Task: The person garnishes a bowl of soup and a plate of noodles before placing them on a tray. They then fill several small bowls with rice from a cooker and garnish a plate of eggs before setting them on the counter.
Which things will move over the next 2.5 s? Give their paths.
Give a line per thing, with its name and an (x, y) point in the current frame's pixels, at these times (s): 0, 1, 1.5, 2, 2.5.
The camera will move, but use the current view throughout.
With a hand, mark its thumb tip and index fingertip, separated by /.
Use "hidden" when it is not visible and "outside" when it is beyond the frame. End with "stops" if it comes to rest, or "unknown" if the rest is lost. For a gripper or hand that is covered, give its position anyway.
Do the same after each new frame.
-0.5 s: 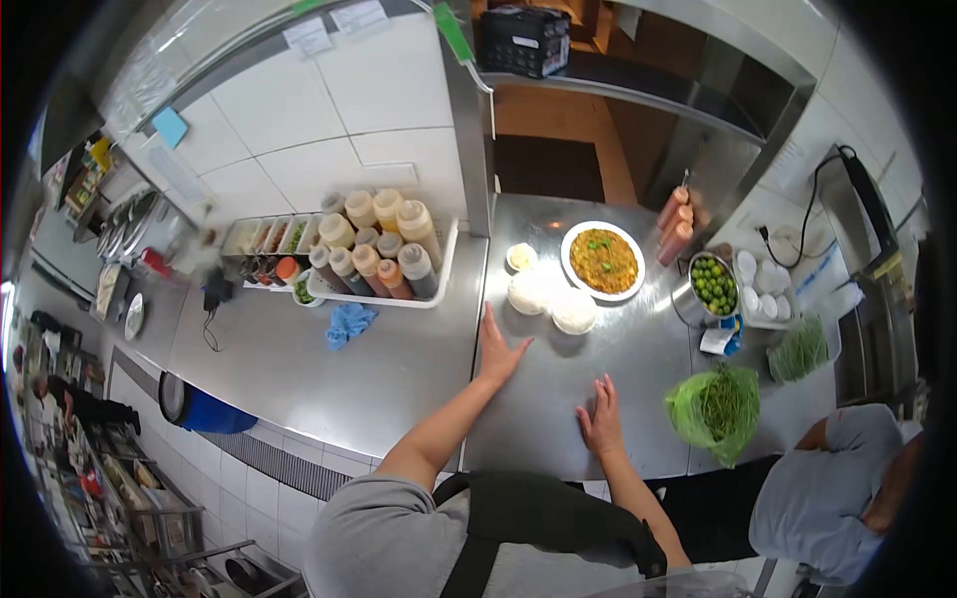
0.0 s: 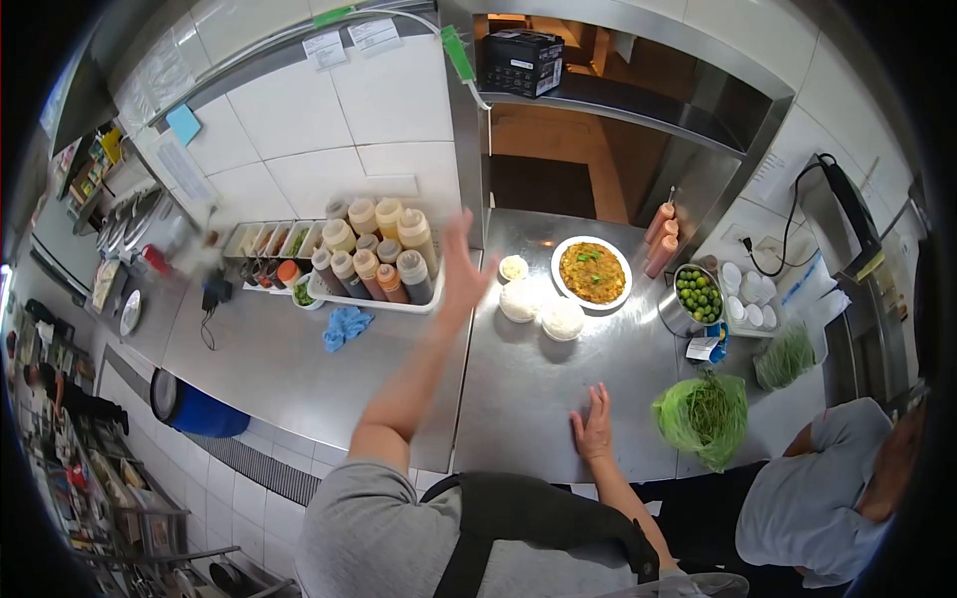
white paper order ticket: (374, 34) (579, 395) (693, 356) stops
left hand: (495, 250)/(461, 209) (561, 402)/(559, 389) (540, 377)/(535, 366) (538, 426)/(536, 416) (561, 403)/(561, 394)
right hand: (575, 415)/(593, 390) (589, 418)/(617, 397) (703, 358)/(705, 351) (701, 347)/(708, 349) (669, 422)/(674, 421)

